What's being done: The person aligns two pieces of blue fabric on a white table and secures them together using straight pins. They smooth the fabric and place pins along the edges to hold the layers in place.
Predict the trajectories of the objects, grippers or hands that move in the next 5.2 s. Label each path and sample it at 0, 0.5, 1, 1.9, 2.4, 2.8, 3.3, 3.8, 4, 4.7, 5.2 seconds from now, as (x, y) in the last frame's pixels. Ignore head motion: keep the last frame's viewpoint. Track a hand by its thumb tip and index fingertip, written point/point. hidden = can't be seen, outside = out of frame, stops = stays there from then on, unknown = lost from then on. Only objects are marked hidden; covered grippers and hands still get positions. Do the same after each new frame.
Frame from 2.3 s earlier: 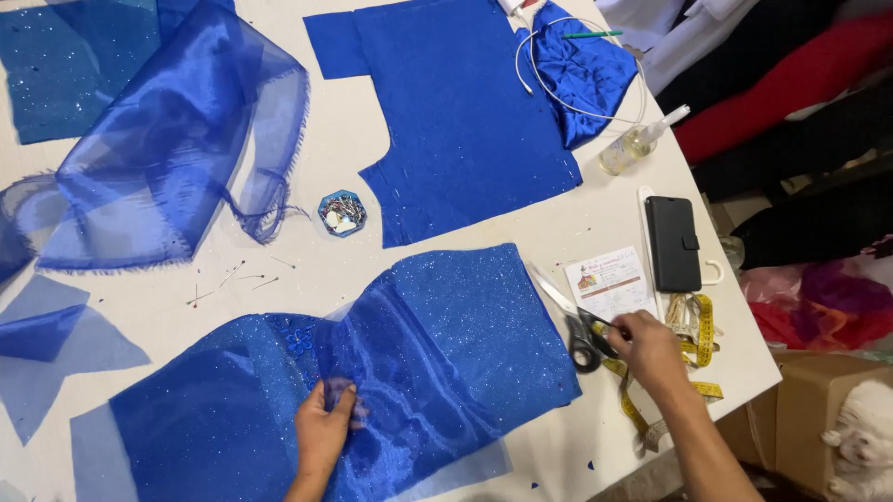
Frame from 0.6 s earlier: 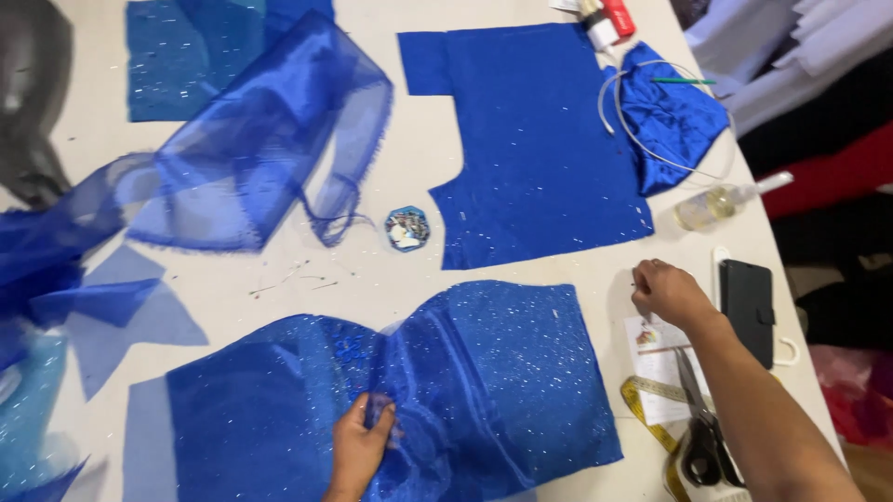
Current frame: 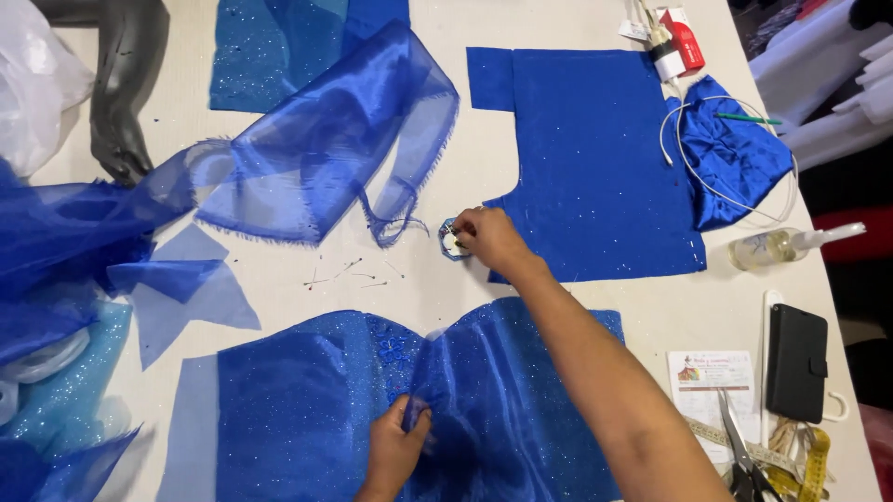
glittery blue bodice panel: (419, 411) (419, 411) (419, 411) (419, 411) (419, 411) (419, 411) (414, 411) (382, 414) (383, 412) (385, 406) (427, 412)
blue satin lining piece: hidden hidden hidden hidden hidden hidden hidden (550, 411) (538, 421) (532, 387) hidden
sheer blue organza piece with curved edge: (481, 411) (473, 412) (473, 417) (468, 423) (470, 428) (465, 429) (436, 425) (428, 418) (419, 405) (434, 390) (434, 390)
left hand: (427, 413)/(430, 414) (426, 412)/(428, 411) (430, 412)/(431, 414) (428, 411)/(430, 409) (430, 413)/(431, 411) (427, 414)/(428, 409) (396, 403)/(390, 395) (479, 442)/(487, 436) (481, 433)/(484, 424) (509, 445)/(493, 428) (581, 438)/(594, 408)
right hand: (461, 237)/(457, 232) (456, 253)/(448, 239) (574, 291)/(583, 283) (587, 355)/(587, 348) (602, 343)/(604, 344) (623, 367)/(621, 363) (647, 487)/(656, 496) outside outside (545, 441)/(551, 427) (659, 421)/(683, 400)

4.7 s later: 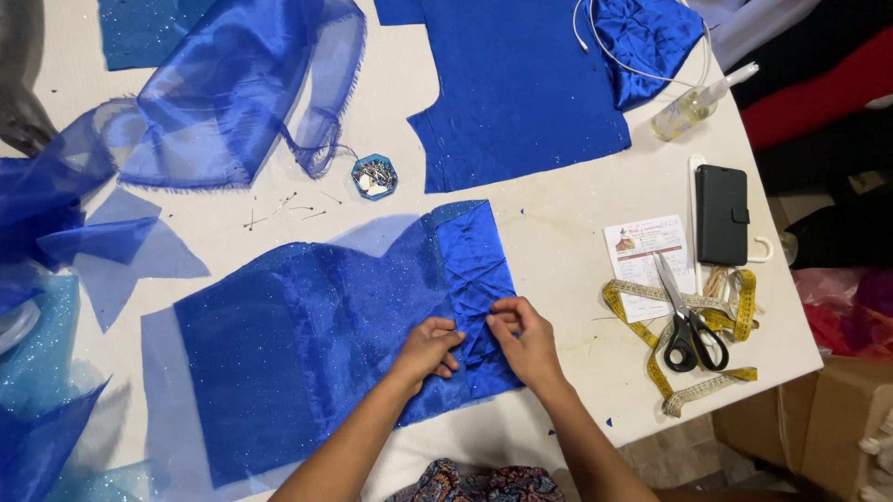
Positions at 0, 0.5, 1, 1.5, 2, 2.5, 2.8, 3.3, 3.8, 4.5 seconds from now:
glittery blue bodice panel: (349, 328) (381, 315) (385, 309) (382, 307) (374, 314) (380, 319) stops
left hand: (464, 335)/(452, 328) (530, 317)/(539, 289) (550, 280)/(534, 230) (560, 324)/(563, 269) (563, 360)/(575, 313) (531, 380)/(541, 325) (516, 387)/(531, 334) (519, 388)/(530, 334) (529, 389)/(533, 366) (532, 362)/(524, 363)
right hand: (492, 320)/(496, 308) (592, 282)/(609, 258) (537, 234)/(539, 232) (582, 329)/(589, 330) (581, 351)/(584, 351) (572, 371)/(567, 356) (528, 367)/(528, 368) (621, 363)/(623, 362) (608, 376)/(609, 358) (594, 373)/(601, 352)

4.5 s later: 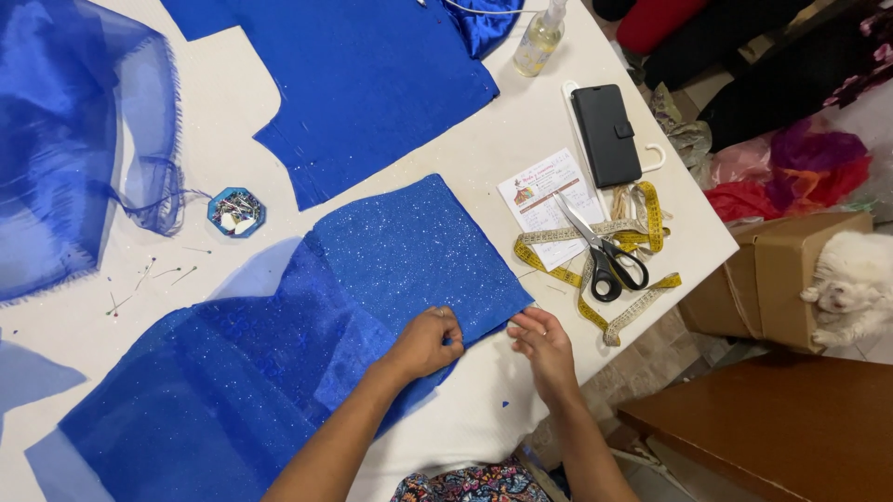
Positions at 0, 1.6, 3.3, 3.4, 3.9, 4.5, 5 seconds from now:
glittery blue bodice panel: (300, 346) outside (213, 397) (232, 381) (327, 353) (339, 352) (321, 360)
blue satin lining piece: hidden (399, 300) hidden (584, 202) (588, 198) stops
left hand: (462, 344)/(456, 347) outside (320, 306)/(323, 302) (366, 287)/(367, 290) (421, 387)/(425, 326) (270, 495)/(222, 467) (366, 443)/(325, 396)
right hand: (523, 334)/(527, 310) (471, 249)/(480, 246) unknown

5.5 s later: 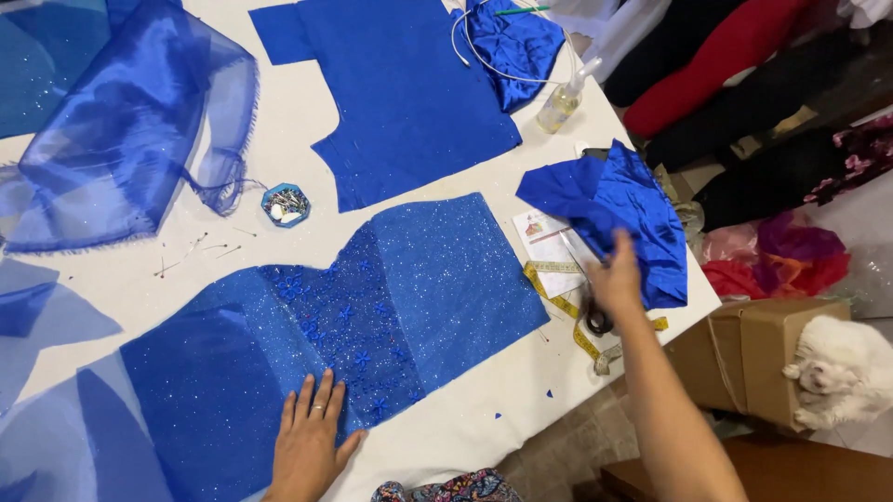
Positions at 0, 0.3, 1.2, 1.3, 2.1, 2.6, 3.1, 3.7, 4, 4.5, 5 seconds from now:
blue satin lining piece: (621, 216) (559, 220) stops
sheer blue organza piece with curved edge: (56, 446) (56, 446) (56, 446) (56, 446) outside outside stops
sheer blue organza panel: (188, 404) (188, 404) (188, 404) (188, 404) (188, 404) (188, 404) (188, 404) (193, 431) (152, 428) (326, 327) (346, 316)
straight pin: hidden (545, 335) (525, 333) (455, 286) (303, 233) (303, 236) (308, 242) stops
left hand: (367, 430)/(340, 380) (362, 439)/(336, 390) (328, 453)/(297, 415) (309, 455)/(275, 420) outside outside (176, 462)/(162, 462) (134, 470)/(122, 483) (166, 422)/(153, 428) (371, 351)/(358, 318) (253, 301)/(234, 285)
right hand: (586, 266)/(606, 237) (537, 336)/(551, 307) (521, 335)/(529, 332) (449, 296)/(454, 286) (302, 244)/(300, 232) (302, 244)/(302, 234) (310, 301)/(298, 302) (338, 371)/(326, 370) (311, 355)/(303, 351) (381, 266)/(382, 267) (393, 257)/(398, 257)

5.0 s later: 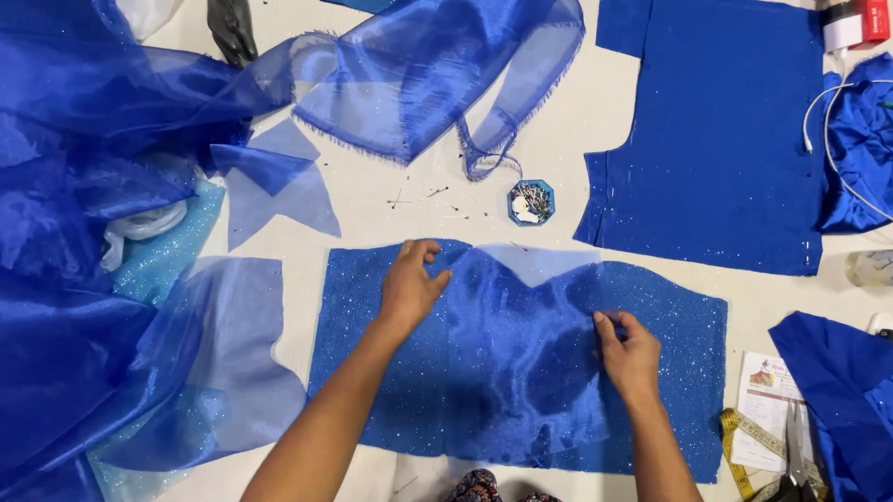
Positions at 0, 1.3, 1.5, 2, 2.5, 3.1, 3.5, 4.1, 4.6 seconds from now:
sheer blue organza panel: (527, 356) (548, 346) (547, 348) (547, 352) (548, 348) (550, 349) (549, 348) (553, 353) (557, 350)
left hand: (450, 281)/(440, 255) (489, 431)/(485, 363) (492, 429)/(486, 362) (469, 274)/(456, 258) (471, 249)/(469, 251) (488, 434)/(491, 385) (487, 446)/(489, 393) (477, 466)/(482, 420) outside/(488, 458)
right hand: (597, 318)/(597, 318) (625, 385)/(637, 379) (624, 386)/(632, 388) (627, 387)/(634, 391) (631, 388)/(637, 393) (632, 386)/(637, 392) (632, 388)/(637, 394) (679, 402)/(684, 395) (521, 453)/(522, 455)

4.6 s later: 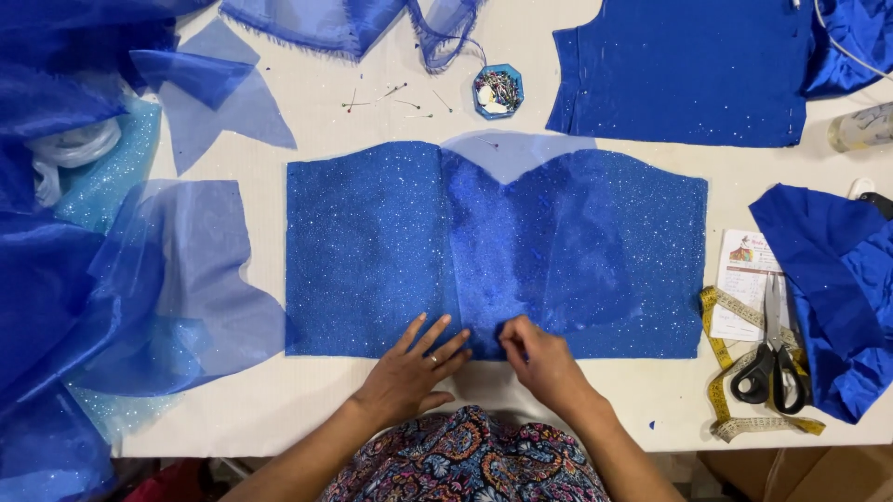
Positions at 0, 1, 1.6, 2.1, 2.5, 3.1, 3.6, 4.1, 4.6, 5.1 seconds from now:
right hand: (507, 344)/(508, 346) (493, 343)/(490, 343) (493, 342)/(492, 346) (491, 342)/(489, 345) (493, 343)/(490, 347) (493, 340)/(486, 342) (495, 341)/(488, 344) (494, 340)/(486, 343) (493, 341)/(487, 344) (487, 344)/(485, 347)

